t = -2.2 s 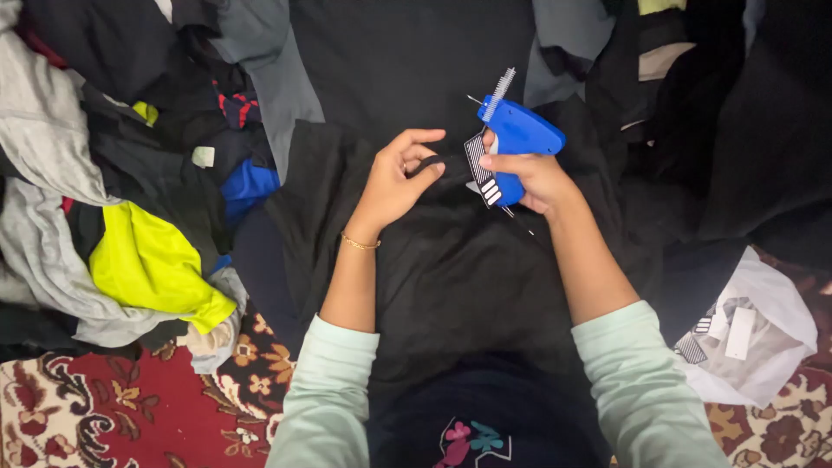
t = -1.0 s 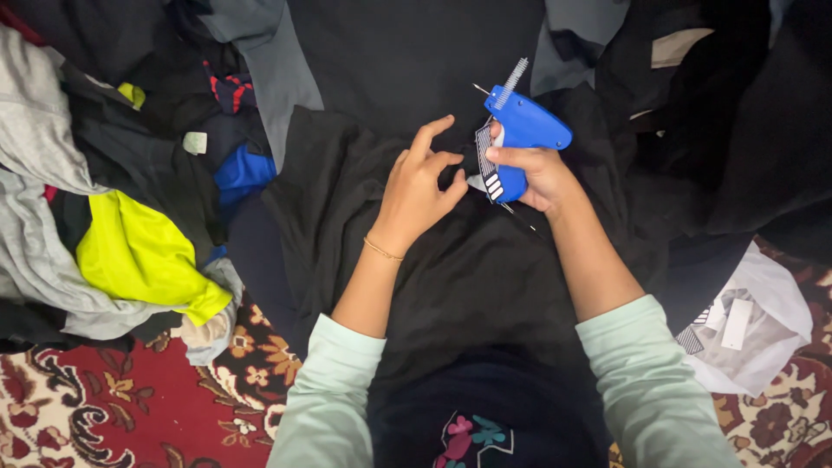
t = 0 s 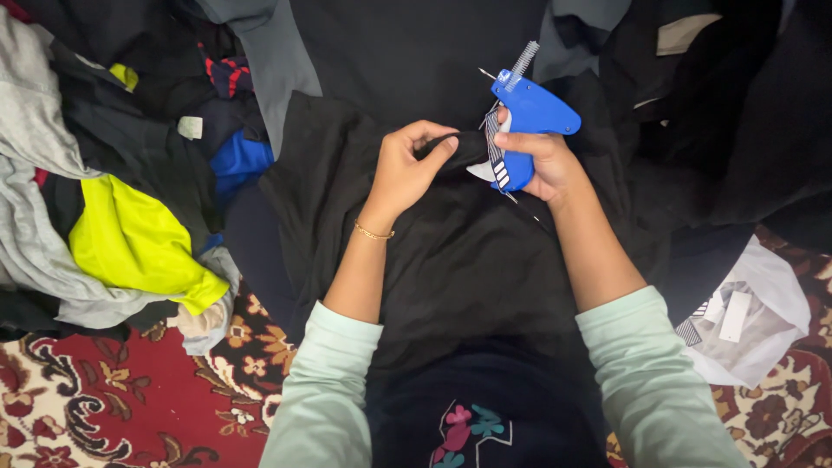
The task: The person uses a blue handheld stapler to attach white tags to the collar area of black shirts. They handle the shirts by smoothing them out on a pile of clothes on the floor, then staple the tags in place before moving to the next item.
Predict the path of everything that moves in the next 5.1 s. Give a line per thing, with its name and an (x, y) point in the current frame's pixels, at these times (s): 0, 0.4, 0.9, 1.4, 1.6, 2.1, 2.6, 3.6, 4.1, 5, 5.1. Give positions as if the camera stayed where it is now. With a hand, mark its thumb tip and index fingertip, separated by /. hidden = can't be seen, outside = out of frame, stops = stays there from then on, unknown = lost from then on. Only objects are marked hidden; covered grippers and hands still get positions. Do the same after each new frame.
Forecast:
blue tagging gun: (529, 116) (529, 115) (526, 116) (526, 117) (525, 116) (521, 117) (522, 118) (522, 116) (520, 118) (510, 125) (514, 126)
black-and-white striped tag: (497, 152) (496, 152) (494, 154) (493, 155) (492, 154) (487, 154) (479, 131) (485, 148) (488, 151) (481, 167) (484, 167)
left hand: (457, 142)/(459, 131) (449, 141)/(461, 137) (456, 157)/(459, 123) (457, 150)/(458, 129) (458, 149)/(459, 134) (438, 127)/(441, 117) (521, 178)/(520, 176) (449, 154)/(452, 142) (452, 155)/(449, 147) stops
right hand: (495, 140)/(500, 119) (494, 138)/(497, 119) (492, 141)/(495, 121) (489, 141)/(495, 121) (489, 143)/(495, 121) (484, 146)/(490, 125) (487, 147)/(489, 128) (486, 139)/(489, 121) (488, 139)/(491, 123) (482, 157)/(480, 132) (484, 156)/(482, 132)

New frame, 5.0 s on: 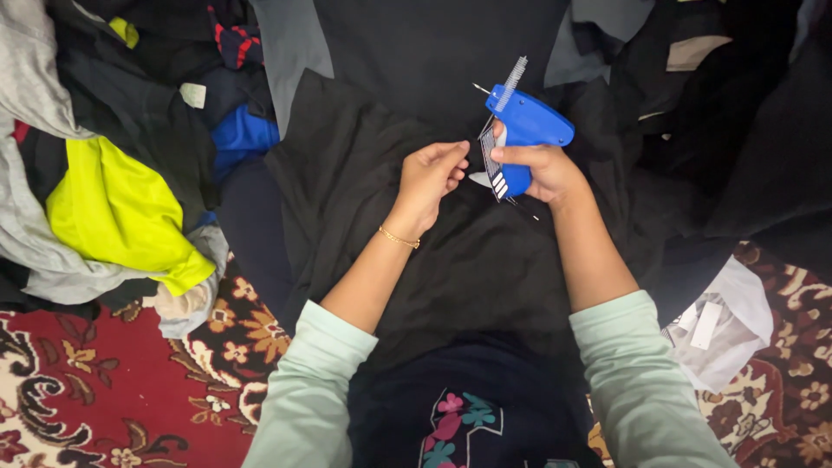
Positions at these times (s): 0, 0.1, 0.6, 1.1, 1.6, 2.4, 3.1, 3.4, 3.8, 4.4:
blue tagging gun: (525, 126) (528, 128) (527, 127) (528, 125) (527, 127) (528, 125) (532, 125) (530, 127) (531, 125) (531, 184)
black-and-white striped tag: (493, 165) (494, 166) (493, 165) (493, 162) (491, 163) (490, 159) (494, 158) (492, 159) (491, 158) (483, 208)
left hand: (467, 147)/(466, 148) (467, 150)/(463, 145) (460, 143)/(462, 145) (462, 141)/(456, 135) (462, 140)/(462, 152) (460, 139)/(459, 145) (463, 140)/(453, 133) (461, 139)/(458, 136) (459, 142)/(447, 133) (455, 148)/(447, 136)
right hand: (495, 155)/(494, 131) (496, 154)/(496, 131) (496, 154)/(493, 127) (495, 153)/(497, 130) (492, 155)/(497, 132) (493, 151)/(495, 128) (492, 150)/(498, 129) (491, 153)/(497, 129) (489, 150)/(497, 128) (485, 192)/(499, 181)

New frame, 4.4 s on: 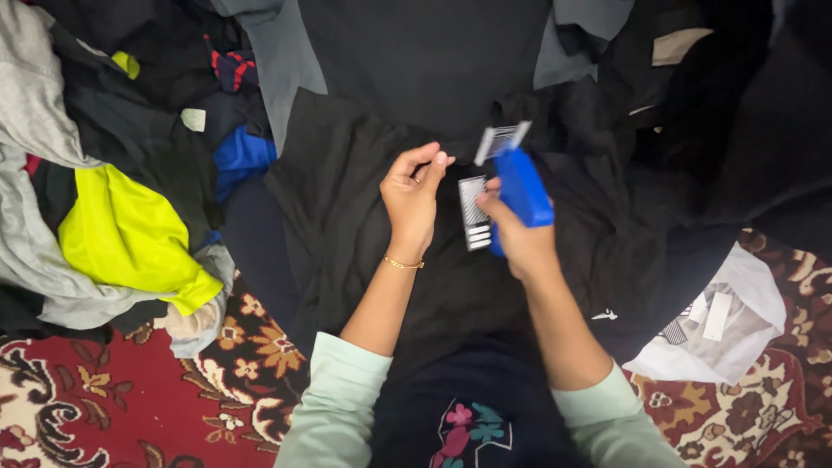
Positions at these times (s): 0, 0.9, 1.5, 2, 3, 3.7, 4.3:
blue tagging gun: (520, 186) (493, 160) (487, 156) (511, 187) (522, 160) stops
black-and-white striped tag: (474, 212) (454, 183) (448, 178) (447, 177) (455, 175) (469, 166) (474, 178)
left hand: (443, 156)/(435, 144) (438, 160)/(421, 165) (442, 156)/(417, 159) (443, 155)/(417, 165) (441, 158)/(434, 154) (456, 153)/(436, 145) (462, 154)/(446, 138)
right hand: (475, 196)/(488, 185) (455, 167)/(464, 158) (456, 163)/(464, 156) (492, 176)/(469, 199) (501, 151)/(489, 181) (515, 144)/(491, 181) (514, 148)/(491, 186)

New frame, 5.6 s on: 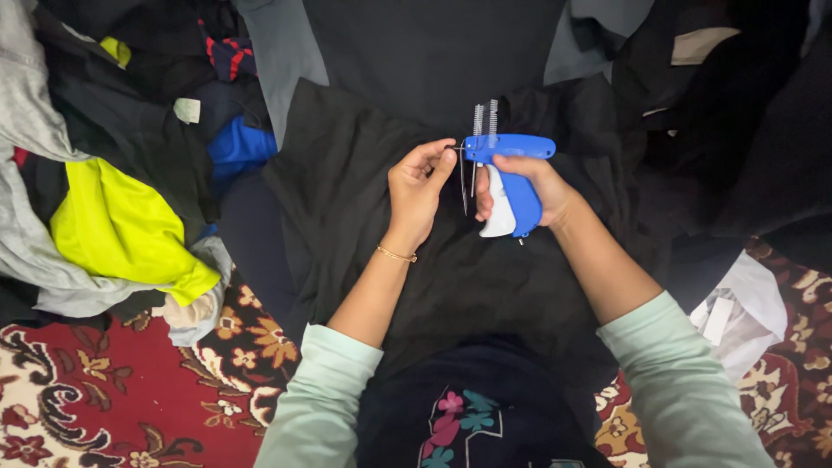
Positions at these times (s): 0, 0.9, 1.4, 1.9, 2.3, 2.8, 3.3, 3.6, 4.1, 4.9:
blue tagging gun: (510, 166) (497, 166) (490, 166) (486, 163) (491, 162) (490, 165) (485, 161) (484, 158) (490, 153) (494, 161)
black-and-white striped tag: (463, 181) (450, 170) (449, 167) (449, 161) (445, 169) (441, 174) (442, 167) (442, 164) (452, 164) (451, 174)
left hand: (455, 151)/(451, 137) (439, 140)/(441, 124) (439, 136)/(447, 127) (442, 131)/(450, 126) (434, 137)/(442, 122) (437, 139)/(441, 123) (439, 132)/(442, 121) (441, 129)/(445, 119) (441, 130)/(441, 115) (443, 137)/(446, 124)
right hand: (498, 158)/(477, 187) (479, 160)/(460, 181) (465, 163)/(451, 180) (456, 163)/(451, 178) (476, 155)/(459, 175) (472, 162)/(459, 179) (454, 161)/(453, 172) (446, 162)/(453, 164) (468, 152)/(462, 167) (484, 148)/(467, 180)

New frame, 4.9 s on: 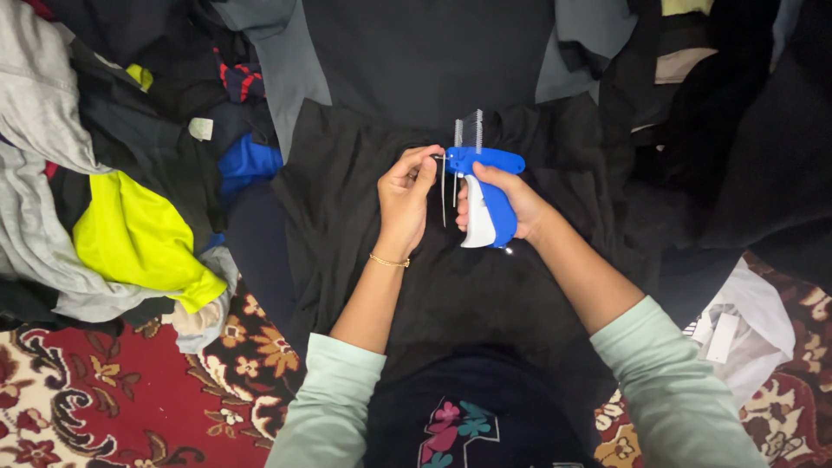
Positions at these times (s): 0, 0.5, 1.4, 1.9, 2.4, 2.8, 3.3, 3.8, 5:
left hand: (434, 155)/(437, 143) (433, 155)/(436, 145) (428, 154)/(426, 135) (430, 157)/(432, 144) (423, 155)/(431, 147) (427, 158)/(432, 150) (429, 149)/(428, 134) (434, 155)/(432, 147) (444, 169)/(443, 165)
right hand: (475, 166)/(460, 196) (453, 173)/(448, 191) (468, 162)/(456, 191) (470, 166)/(456, 196) (435, 185)/(440, 192) (429, 186)/(438, 190) (461, 161)/(448, 187) (463, 167)/(451, 191) (465, 178)/(458, 202)

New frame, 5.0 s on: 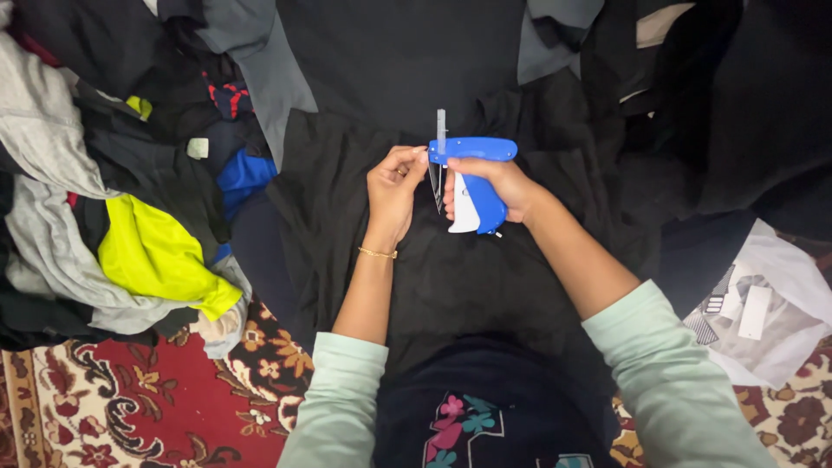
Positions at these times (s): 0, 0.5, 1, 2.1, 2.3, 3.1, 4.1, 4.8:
blue tagging gun: (472, 166) (464, 166) (467, 169) (484, 142) (486, 135) (455, 150) stops
black-and-white striped tag: (435, 185) (428, 176) (430, 179) (418, 166) (419, 163) (411, 163) stops
left hand: (428, 155)/(427, 151) (417, 144)/(421, 138) (418, 148)/(420, 140) (399, 141)/(405, 139) (400, 139)/(406, 136) (387, 138)/(390, 130) (380, 142)/(388, 134) (386, 138)/(389, 130)
right hand: (448, 161)/(445, 186) (433, 166)/(438, 178) (434, 169)/(438, 170) (459, 139)/(462, 150) (461, 136)/(469, 144) (455, 181)/(468, 131) (613, 184)/(623, 180) (507, 200)/(521, 178)

